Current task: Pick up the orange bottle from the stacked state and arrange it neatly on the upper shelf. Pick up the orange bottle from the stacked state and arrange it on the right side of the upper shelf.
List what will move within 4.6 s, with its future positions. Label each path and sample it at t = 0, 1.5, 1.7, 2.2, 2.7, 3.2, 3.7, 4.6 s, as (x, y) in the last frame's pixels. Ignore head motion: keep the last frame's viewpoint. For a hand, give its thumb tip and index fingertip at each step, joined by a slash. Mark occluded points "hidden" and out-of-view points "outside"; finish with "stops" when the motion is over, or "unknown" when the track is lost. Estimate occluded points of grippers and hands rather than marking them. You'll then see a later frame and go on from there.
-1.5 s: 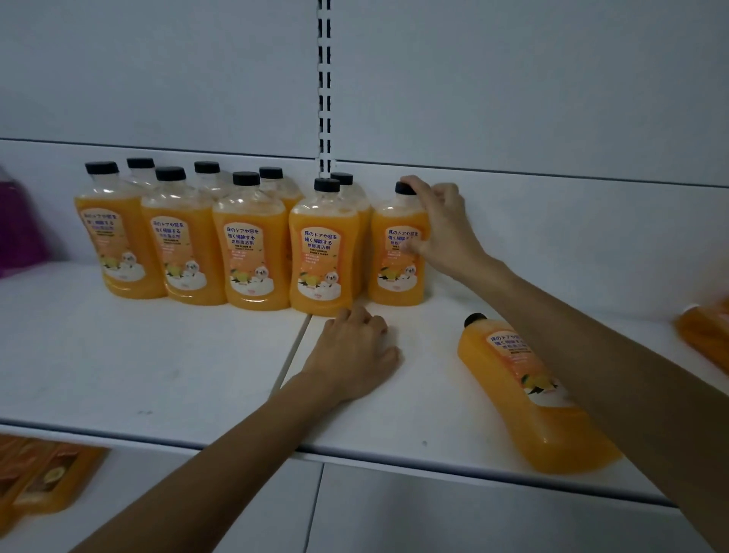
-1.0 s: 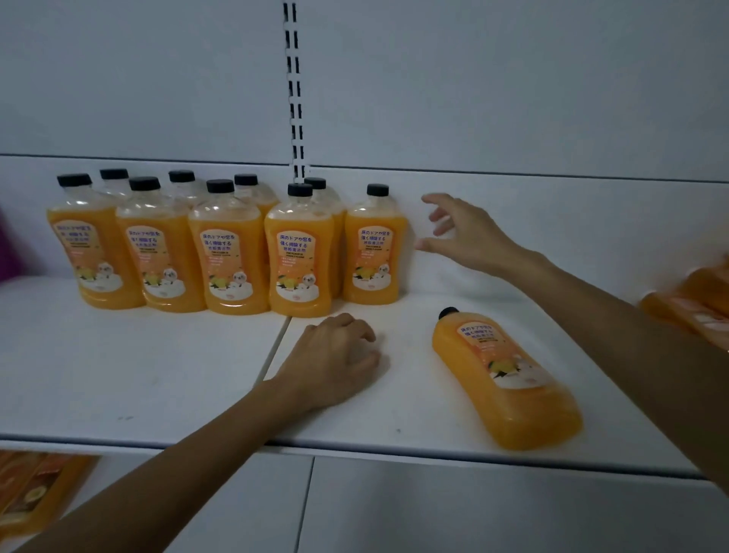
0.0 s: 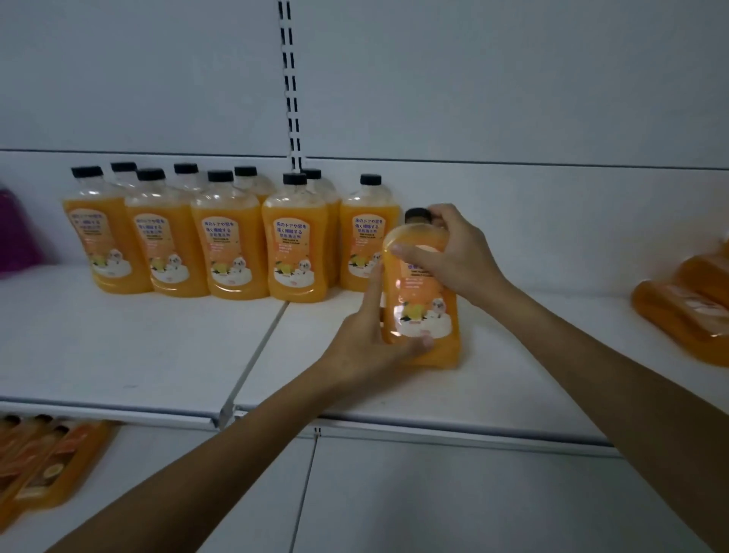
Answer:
orange bottle with black cap: (420, 294) (358, 250) stops
orange bottle with white cap: hidden outside outside outside outside outside outside (708, 214)
orange bottle with white cap: hidden outside outside outside outside outside outside (727, 256)
orange bottle with white cap: hidden outside outside outside outside outside (710, 260) (599, 245)
orange bottle with white cap: hidden outside outside outside outside outside outside (658, 298)
orange bottle with white cap: hidden outside outside outside outside outside outside (697, 343)
orange bottle with white cap: (706, 277) (706, 277) (706, 277) (706, 277) (706, 277) outside (727, 301) (579, 293)
orange bottle with white cap: hidden outside outside outside outside outside (717, 347) (603, 337)
orange bottle with white cap: (683, 319) (683, 319) (683, 319) (683, 319) (683, 319) (709, 350) (637, 347) (531, 326)
left hand: (430, 330)/(387, 255) (479, 339)/(470, 292) (692, 388)/(680, 326) outside outside/(719, 270) outside/(716, 260) outside/(653, 264) (710, 179)/(619, 231)
right hand: (394, 243)/(421, 204) (487, 245)/(527, 177) (683, 264)/outside outside outside outside outside (721, 171)/(699, 179)

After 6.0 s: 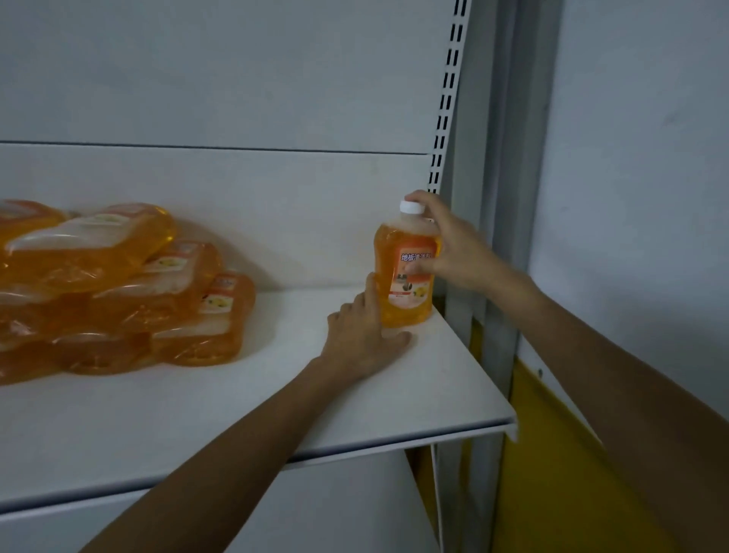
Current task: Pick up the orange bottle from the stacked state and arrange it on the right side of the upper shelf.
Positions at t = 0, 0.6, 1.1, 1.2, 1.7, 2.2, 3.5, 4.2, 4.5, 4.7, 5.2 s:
orange bottle with white cap: (407, 268) (402, 246) (362, 238) stops
orange bottle with white cap: (91, 246) (91, 246) (107, 244) (110, 243) (169, 203) (394, 271) (414, 260) stops
orange bottle with white cap: (157, 285) (157, 285) (157, 285) (157, 285) (157, 285) (157, 285) (157, 285) (160, 276) (201, 228) (269, 239) (338, 280)
left hand: (420, 324)/(381, 271) (403, 326)/(390, 312) (129, 217)/(84, 210) (107, 235)/(73, 221) (204, 252)/(109, 167) (432, 342)/(362, 238) (256, 259)/(253, 240) (205, 307)/(148, 223) (247, 312)/(161, 189) (305, 325)/(256, 234) (349, 341)/(317, 281)
right hand: (400, 264)/(404, 198) (398, 247)/(403, 188) (169, 183)/(190, 195) (135, 177)/(166, 217) (131, 145)/(174, 142) (382, 251)/(399, 160) (308, 190)/(320, 161) (146, 231)/(182, 246) (189, 192)/(232, 138) (251, 211)/(266, 135) (328, 277)/(315, 196)

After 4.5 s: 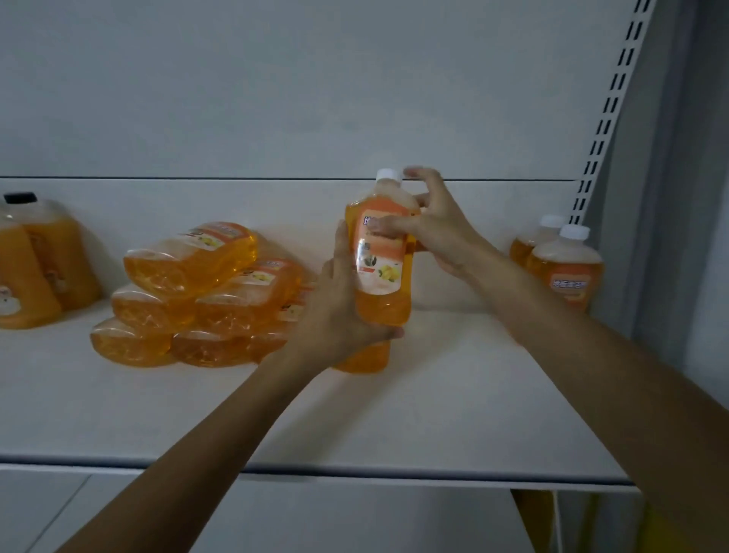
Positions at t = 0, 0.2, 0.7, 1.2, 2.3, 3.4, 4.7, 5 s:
orange bottle with white cap: (382, 253) (440, 265) (487, 306) (481, 276) (473, 249) stops
orange bottle with white cap: (364, 356) (364, 356) (364, 356) (364, 356) (368, 321) (503, 298) (488, 288) (488, 288)
orange bottle with white cap: (191, 260) (191, 260) (191, 260) (191, 260) (191, 260) (191, 260) (190, 260) (207, 202)
left hand: (406, 329)/(347, 218) (458, 347)/(413, 258) (490, 368)/(455, 304) (476, 365)/(453, 351) (394, 341)/(349, 282) (504, 382)/(457, 365) (187, 250)/(173, 236) (226, 235)/(184, 174)
right hand: (368, 220)/(399, 173) (424, 240)/(437, 170) (478, 302)/(469, 225) (482, 268)/(472, 222) (350, 298)/(374, 262) (491, 301)/(507, 221) (208, 217)/(230, 231) (228, 153)/(260, 121)

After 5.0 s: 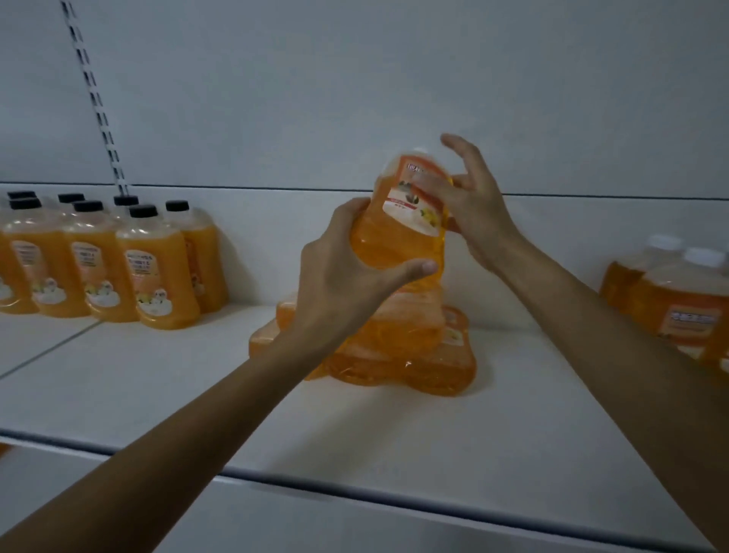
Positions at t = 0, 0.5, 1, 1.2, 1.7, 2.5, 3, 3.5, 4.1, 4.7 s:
orange bottle with white cap: (404, 219) (602, 302) (586, 312) (580, 301) (576, 281) stops
orange bottle with white cap: (401, 323) (401, 323) (401, 323) (401, 323) (401, 323) (415, 301) (541, 290) (623, 368) (587, 318) (586, 311)
left hand: (436, 256)/(376, 189) (628, 391)/(552, 281) (564, 393)/(525, 363) (563, 395)/(524, 371) (553, 358)/(550, 337) (435, 350)/(412, 254) (562, 371)/(516, 268) (645, 442)/(581, 342) (610, 431)/(554, 399) (466, 362)/(446, 323)
right hand: (413, 168)/(436, 135) (575, 292)/(570, 191) (559, 309)/(559, 232) (563, 295)/(554, 224) (538, 262)/(552, 201) (411, 260)/(431, 266) (522, 254)/(551, 176) (613, 380)/(623, 259) (575, 320)/(591, 234) (463, 288)/(476, 256)

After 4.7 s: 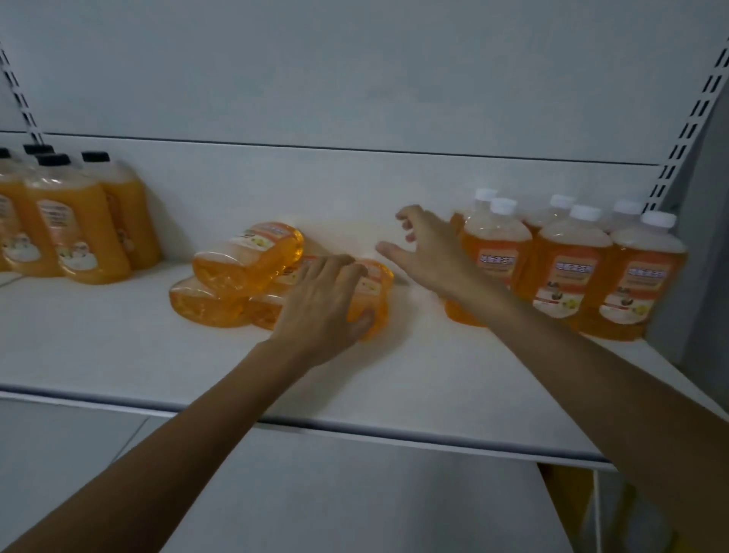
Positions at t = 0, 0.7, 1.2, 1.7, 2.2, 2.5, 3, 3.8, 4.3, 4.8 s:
orange bottle with white cap: (362, 296) (356, 276) (379, 284) (398, 245) (382, 220) stops
orange bottle with white cap: (247, 259) (247, 259) (247, 259) (247, 259) (247, 259) (251, 261) (247, 209) (415, 280) (413, 259) (407, 253)
left hand: (374, 308)/(362, 274) (372, 324)/(342, 249) (401, 353)/(369, 248) (387, 347)/(389, 321) (352, 289)/(362, 274) (242, 226)/(230, 233) (253, 240)/(241, 199) (419, 343)/(390, 270) (398, 359)/(393, 339) (284, 290)/(278, 276)
right hand: (376, 241)/(394, 212) (347, 249)/(378, 227) (383, 276)/(396, 196) (414, 245)/(411, 181) (370, 226)/(383, 165) (266, 217)/(306, 207) (247, 179)/(284, 145) (408, 281)/(419, 194) (412, 259)/(418, 185) (299, 243)/(329, 232)

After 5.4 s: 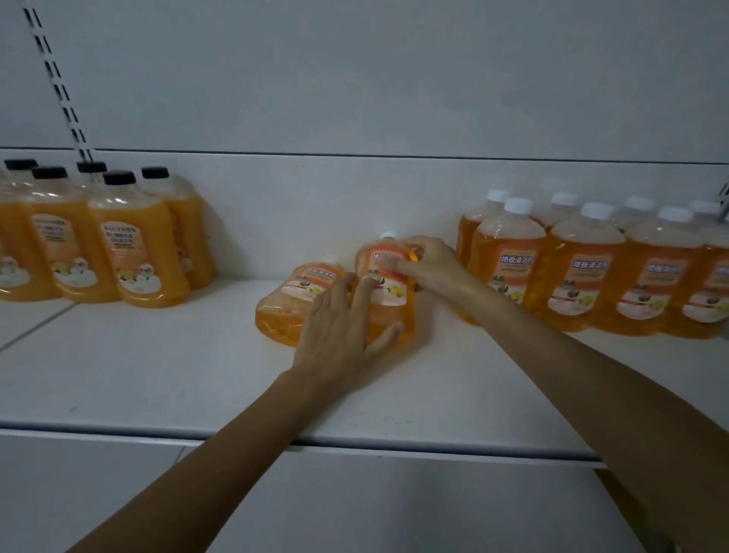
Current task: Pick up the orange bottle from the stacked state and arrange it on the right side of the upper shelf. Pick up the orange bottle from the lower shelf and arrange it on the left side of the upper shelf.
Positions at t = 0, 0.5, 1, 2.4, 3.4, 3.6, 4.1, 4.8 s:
orange bottle with white cap: (385, 290) (424, 283) (422, 256) (417, 239) (417, 239) (417, 239) (417, 239) hidden
orange bottle with white cap: (295, 303) (295, 303) (295, 303) (309, 304) (437, 283) (432, 266) (430, 271) hidden
left hand: (401, 316)/(371, 273) (430, 321)/(386, 241) (413, 339)/(407, 316) (311, 286)/(285, 275) (441, 335)/(395, 314) (430, 340)/(387, 327) (353, 348)/(337, 331) outside
right hand: (375, 260)/(388, 250) (410, 280)/(422, 194) (422, 242)/(423, 180) (300, 265)/(318, 265) (422, 281)/(435, 195) (418, 266)/(428, 191) (412, 257)/(424, 182) outside

